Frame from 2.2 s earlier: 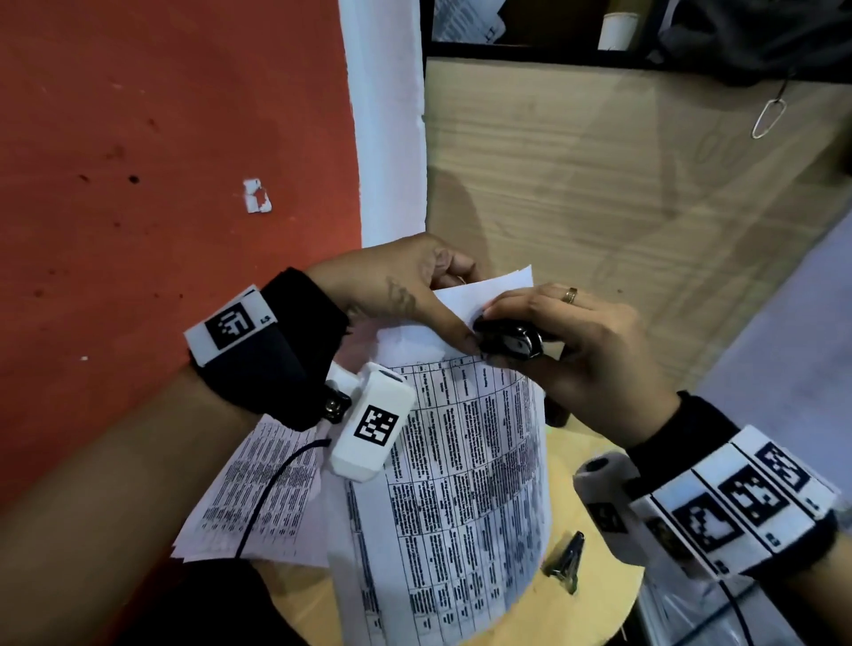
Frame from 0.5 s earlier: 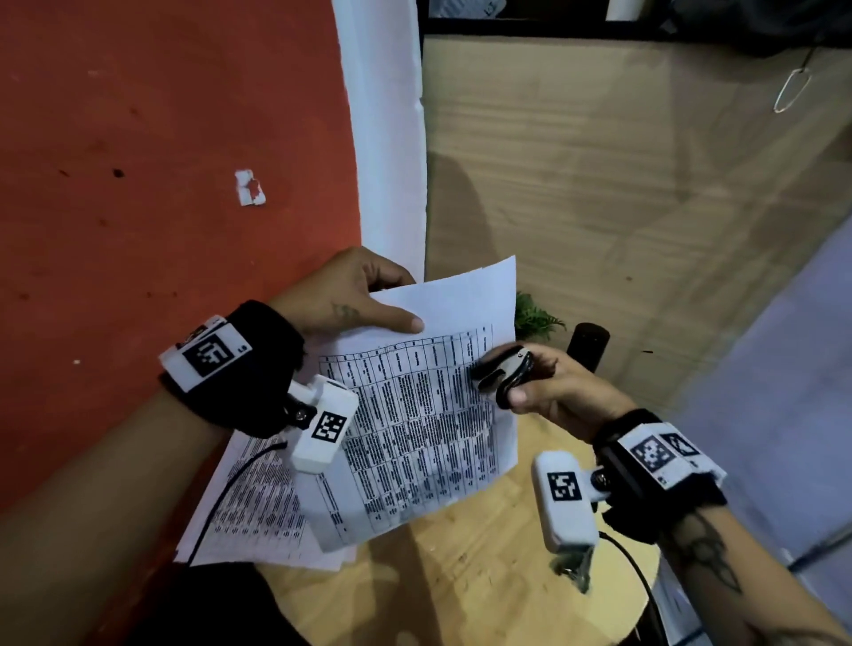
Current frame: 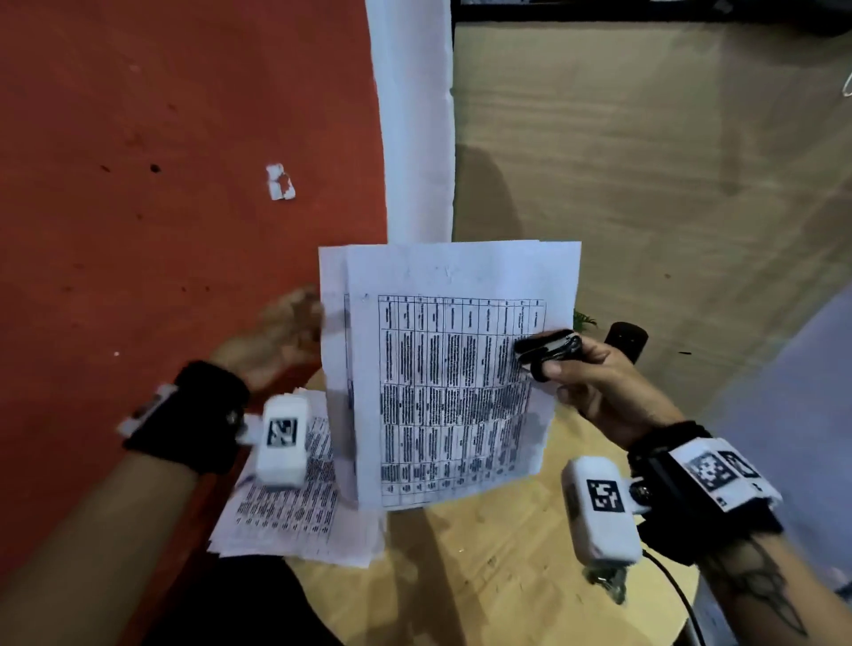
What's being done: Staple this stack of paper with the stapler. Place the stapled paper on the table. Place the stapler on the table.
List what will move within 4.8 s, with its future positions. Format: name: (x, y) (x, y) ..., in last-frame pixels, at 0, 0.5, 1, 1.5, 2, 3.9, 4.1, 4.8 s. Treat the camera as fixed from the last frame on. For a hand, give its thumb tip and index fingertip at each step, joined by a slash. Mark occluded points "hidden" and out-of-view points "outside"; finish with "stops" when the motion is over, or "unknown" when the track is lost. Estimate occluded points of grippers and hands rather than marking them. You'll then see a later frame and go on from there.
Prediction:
few printed paper sheets: (446, 373) (321, 416) (319, 470) (312, 467) hidden hidden hidden hidden
black staple remover: (549, 352) (540, 429) (536, 513) (461, 484) (450, 479) stops
left hand: (348, 300)/(339, 295) (278, 391)/(272, 381) (291, 416)/(274, 408) (357, 524)/(356, 477) (353, 524)/(350, 476) outside/(509, 638) (447, 549)/(429, 529) (520, 543)/(490, 513)
right hand: (555, 382)/(523, 345) (524, 429)/(524, 425) (527, 499)/(542, 513) (456, 486)/(468, 469) (506, 442)/(524, 433) unknown

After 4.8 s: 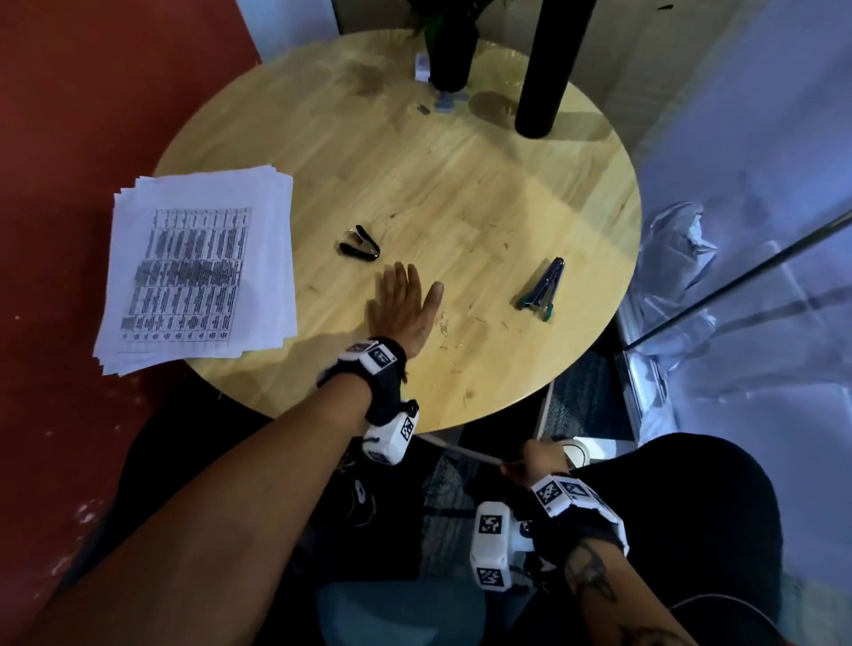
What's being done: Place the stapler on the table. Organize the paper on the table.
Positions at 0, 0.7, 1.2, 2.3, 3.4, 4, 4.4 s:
small silver stapler: (542, 288) (547, 285) (446, 209) (396, 223) stops
dark waste bin with pale rim: (499, 429) (494, 428) (510, 429) (499, 432) (545, 417) (542, 419) (552, 417)
left hand: (440, 290)/(410, 269) (545, 302)/(532, 272) (443, 231)/(434, 213) (503, 278)/(505, 254) (512, 314)/(475, 287) unknown
right hand: (526, 444)/(530, 435) (521, 440)/(519, 438) (527, 438)/(521, 432) (524, 439)/(517, 433) (563, 434)/(567, 446) (565, 454)/(572, 438) (566, 455)/(570, 444)

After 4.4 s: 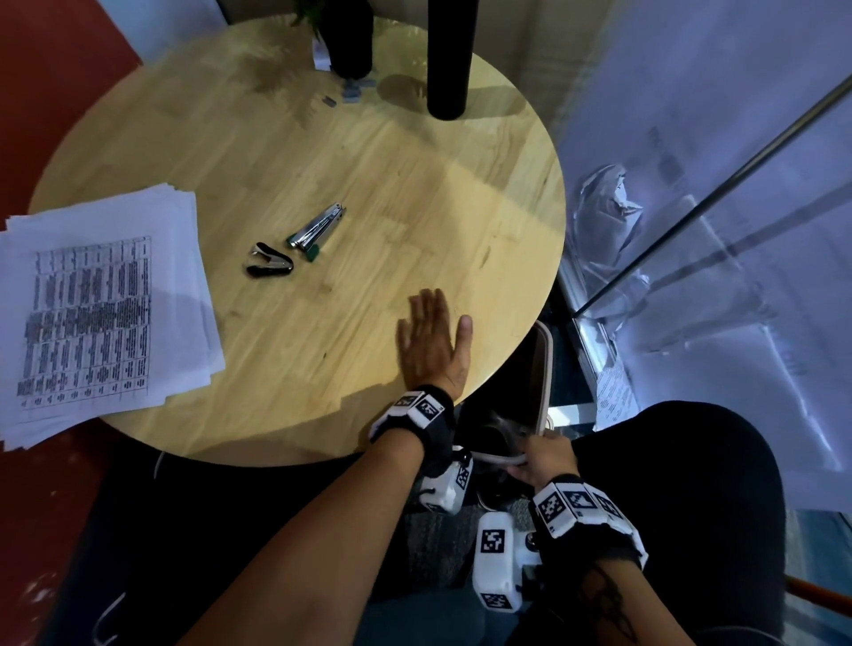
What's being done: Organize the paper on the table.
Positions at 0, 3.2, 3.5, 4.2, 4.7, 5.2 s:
stack of printed paper: (101, 314) (101, 314) (101, 314) (134, 306) (158, 300) (209, 325)
left hand: (464, 313)/(434, 291) (419, 369)/(407, 306) (410, 354)/(395, 320) (39, 346)/(7, 376) (69, 361)/(62, 343) (139, 393)/(133, 359)
right hand: (523, 440)/(527, 426) (543, 351)/(548, 355) (499, 213)/(509, 192) (164, 363)/(224, 336) (169, 340)/(235, 314) (237, 308)/(266, 277)

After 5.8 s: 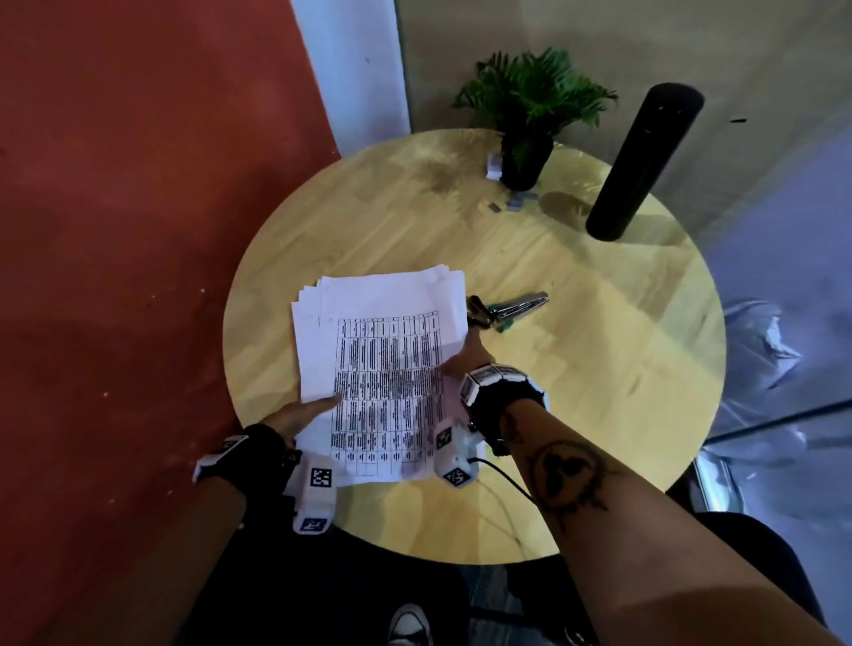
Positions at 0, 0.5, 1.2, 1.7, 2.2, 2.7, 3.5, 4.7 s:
stack of printed paper: (382, 373) (389, 394) (429, 339) (450, 373) (452, 370) (451, 386) (452, 348) (451, 372)
left hand: (345, 397)/(335, 403) (353, 401)/(342, 399) (373, 379)/(359, 344) (376, 388)/(360, 340) (339, 375)/(324, 325) (317, 290)/(304, 304) (388, 381)/(349, 361) (339, 309)/(317, 301)
right hand: (438, 368)/(466, 332) (444, 391)/(457, 379) (493, 399)/(511, 386) (513, 422)/(545, 372) (521, 408)/(567, 364) (544, 388)/(642, 293) (530, 388)/(583, 340) (552, 367)/(563, 314)

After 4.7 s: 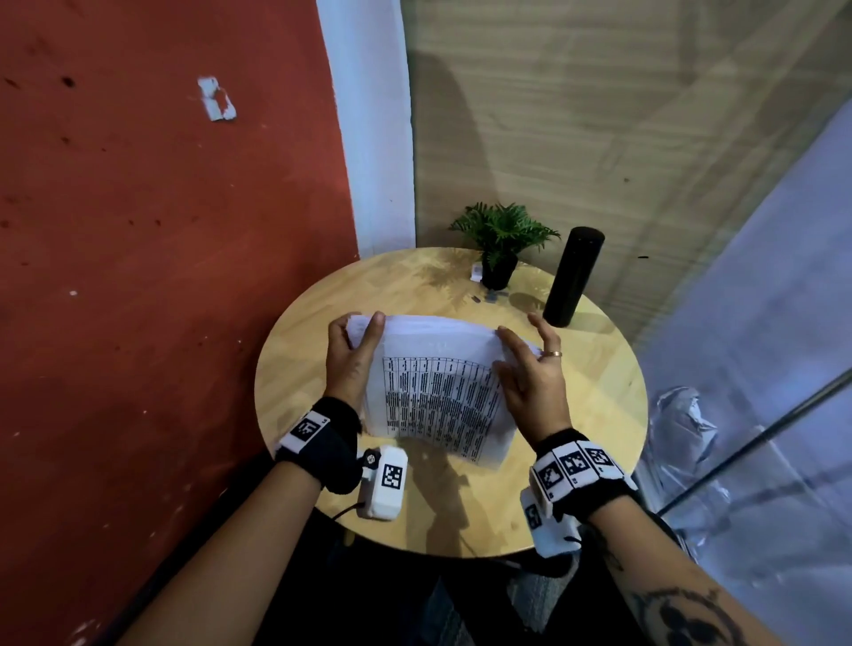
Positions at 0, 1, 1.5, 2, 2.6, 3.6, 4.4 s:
stack of printed paper: (439, 386) (431, 392) (438, 384) (435, 386) (435, 384) (369, 351) (423, 376)
small silver stapler: hidden hidden hidden hidden hidden (492, 349) (527, 348)
left hand: (378, 314)/(362, 313) (375, 323)/(360, 336) (410, 354)/(374, 340) (378, 374)/(363, 371) (379, 390)/(377, 379) (333, 366)/(327, 374) (376, 374)/(359, 371)
right hand: (503, 358)/(508, 323) (494, 380)/(495, 331) (487, 393)/(489, 384) (492, 391)/(498, 393) (487, 416)/(498, 405) (480, 357)/(494, 352) (496, 359)/(503, 330)

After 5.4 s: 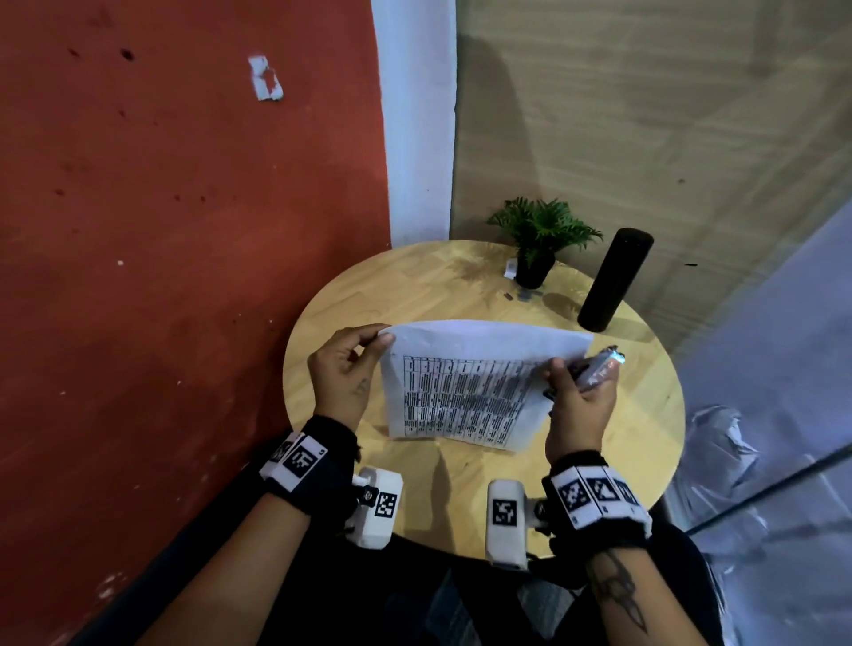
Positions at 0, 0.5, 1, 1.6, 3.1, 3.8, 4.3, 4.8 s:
stack of printed paper: (473, 384) (446, 398) (496, 380) (483, 373) (464, 392) (496, 400) (535, 472) (495, 480)
small silver stapler: (594, 370) (540, 297) (431, 305) (398, 319) (561, 380) (605, 368) (623, 404) (571, 408)
left hand: (387, 335)/(386, 326) (398, 349)/(397, 336) (394, 351)/(400, 341) (388, 356)/(400, 346) (412, 323)/(419, 332) (439, 318)/(440, 311) (492, 385)/(486, 392) (446, 411)/(439, 416)
right hand: (552, 360)/(576, 363) (521, 275)/(512, 285) (404, 302)/(428, 301) (377, 310)/(402, 321) (526, 374)/(538, 361) (572, 362)/(586, 357) (598, 418)/(606, 421) (558, 411)/(567, 422)

